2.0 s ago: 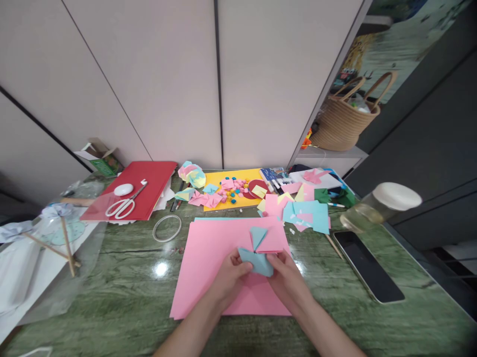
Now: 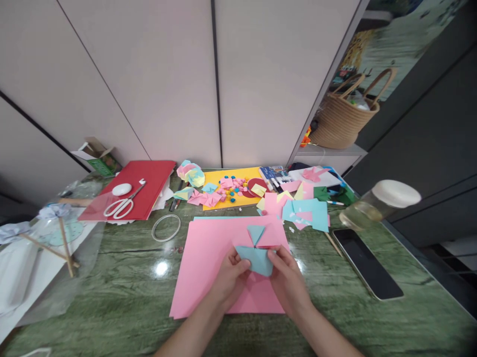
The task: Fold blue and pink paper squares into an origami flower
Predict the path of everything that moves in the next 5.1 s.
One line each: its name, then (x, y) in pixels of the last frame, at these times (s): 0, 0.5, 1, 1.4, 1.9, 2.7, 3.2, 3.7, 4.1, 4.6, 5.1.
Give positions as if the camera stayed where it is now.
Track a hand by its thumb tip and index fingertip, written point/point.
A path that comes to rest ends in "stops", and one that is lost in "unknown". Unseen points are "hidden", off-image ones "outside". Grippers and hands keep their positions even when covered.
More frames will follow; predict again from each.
left hand: (251, 263)/(251, 249) (251, 258)/(252, 248) (249, 255)/(251, 243) (253, 260)/(244, 236) (249, 256)/(249, 247) (250, 258)/(248, 251) (247, 256)/(246, 251) (249, 257)/(248, 252) (247, 256)/(247, 251) (247, 256)/(246, 253) (190, 226)/(189, 217)
right hand: (270, 252)/(268, 251) (269, 251)/(268, 241) (269, 248)/(266, 244) (268, 250)/(266, 248) (259, 254)/(259, 257) (265, 252)/(263, 263) (265, 251)/(263, 264) (263, 256)/(263, 264) (263, 254)/(260, 264) (260, 257)/(264, 265) (267, 248)/(266, 257)

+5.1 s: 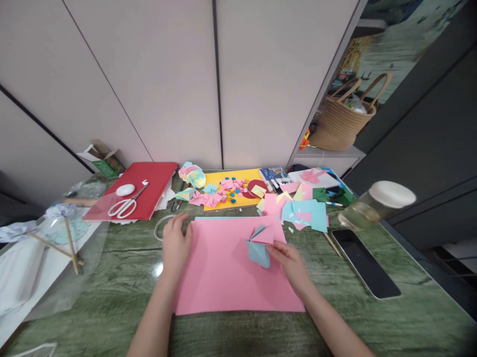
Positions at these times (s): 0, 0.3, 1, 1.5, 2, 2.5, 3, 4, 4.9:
blue and pink origami flower: (260, 245) (260, 242) (259, 238) (259, 238) (259, 238) (259, 238) (259, 238) (258, 253) (249, 249)
thin white tape roll: (166, 227) (166, 227) (246, 242) (240, 241) (237, 245) (239, 245) (197, 220) (176, 222) (176, 222)
left hand: (192, 225)/(190, 216) (179, 229)/(178, 226) (253, 261)/(256, 254) (250, 261)/(251, 250) (248, 260)/(252, 250) (246, 264)/(253, 254) (209, 231)/(210, 224) (259, 281)/(255, 287) (246, 253)/(248, 250)
right hand: (266, 247)/(265, 255) (270, 240)/(266, 240) (260, 257)/(256, 238) (260, 259)/(254, 256) (263, 257)/(254, 252) (260, 261)/(258, 263) (280, 238)/(281, 225) (267, 247)/(273, 223) (263, 250)/(277, 224)

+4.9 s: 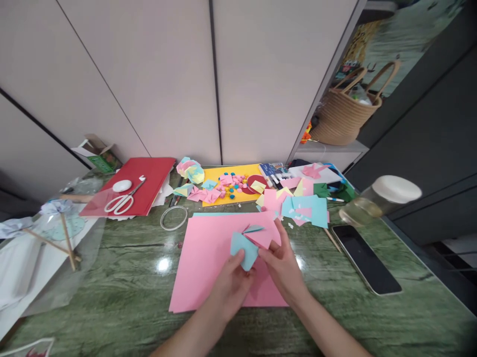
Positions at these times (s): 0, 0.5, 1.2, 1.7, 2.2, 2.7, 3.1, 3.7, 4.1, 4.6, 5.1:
blue and pink origami flower: (247, 246) (236, 244) (232, 240) (232, 239) (227, 238) (227, 238) (227, 237) (222, 230) (230, 233) stops
left hand: (244, 250)/(247, 246) (241, 248)/(239, 245) (239, 248)/(235, 243) (239, 248)/(233, 245) (235, 245)/(229, 241) (233, 243)/(221, 243) (232, 244)/(219, 241) (227, 237)/(220, 240) (236, 244)/(233, 237) (234, 244)/(230, 235) (234, 244)/(229, 239)
right hand: (262, 247)/(276, 220) (254, 270)/(246, 245) (253, 268)/(244, 245) (254, 268)/(244, 244) (246, 280)/(239, 246) (242, 278)/(238, 246) (242, 278)/(238, 247) (245, 273)/(239, 247) (244, 271)/(243, 240) stops

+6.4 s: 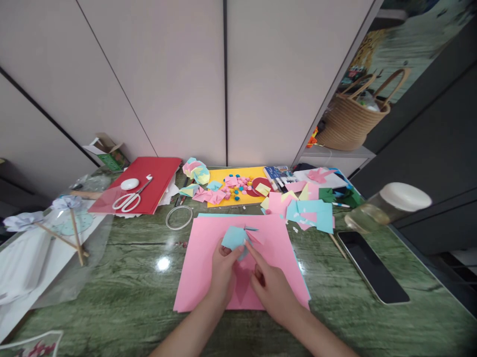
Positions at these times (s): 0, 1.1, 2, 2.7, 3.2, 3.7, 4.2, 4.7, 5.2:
blue and pink origami flower: (238, 240) (239, 245) (259, 252) (259, 251) (260, 253) (258, 251) (259, 252) (257, 251) (250, 245)
left hand: (243, 246)/(238, 240) (241, 245)/(236, 239) (259, 258)/(260, 246) (257, 255)/(259, 250) (260, 257)/(263, 251) (258, 256)/(259, 245) (259, 258)/(261, 245) (256, 256)/(258, 246) (255, 254)/(252, 247)
right hand: (254, 274)/(249, 243) (267, 260)/(263, 247) (264, 250)/(258, 246) (261, 254)/(256, 247) (263, 250)/(257, 246) (261, 256)/(255, 244) (264, 254)/(260, 240) (264, 249)/(257, 241) (265, 258)/(261, 256)

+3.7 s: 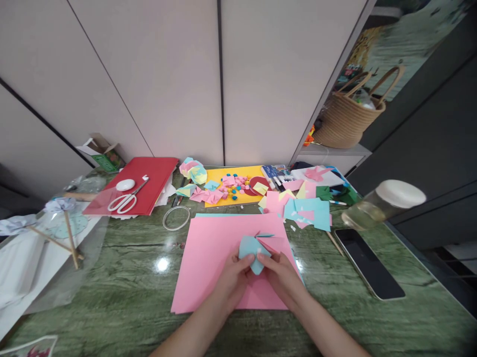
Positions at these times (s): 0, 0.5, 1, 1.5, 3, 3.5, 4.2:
blue and pink origami flower: (256, 251) (256, 252) (254, 251) (247, 245) stops
right hand: (258, 255)/(252, 244) (261, 254)/(258, 240) (261, 248)/(254, 241) (262, 258)/(258, 256) (263, 257)/(261, 257) (264, 256)/(261, 257) (263, 257)/(263, 251)

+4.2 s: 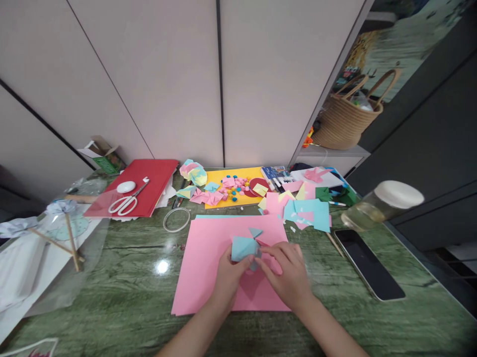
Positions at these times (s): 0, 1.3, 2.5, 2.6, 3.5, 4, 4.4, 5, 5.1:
blue and pink origami flower: (247, 247) (250, 249) (250, 253) (251, 252) (244, 249) (238, 248) stops
left hand: (253, 255)/(250, 246) (255, 257)/(251, 249) (249, 254)/(253, 244) (250, 255)/(253, 244) (244, 250)/(243, 243) (244, 252)/(236, 249) (245, 252)/(238, 247) (247, 250)/(242, 251) (247, 251)/(244, 250)
right hand: (263, 259)/(263, 253) (265, 256)/(263, 259) (269, 257)/(267, 252) (271, 256)/(268, 255) (261, 256)/(257, 256) (255, 258)/(256, 263) (255, 260)/(253, 262) stops

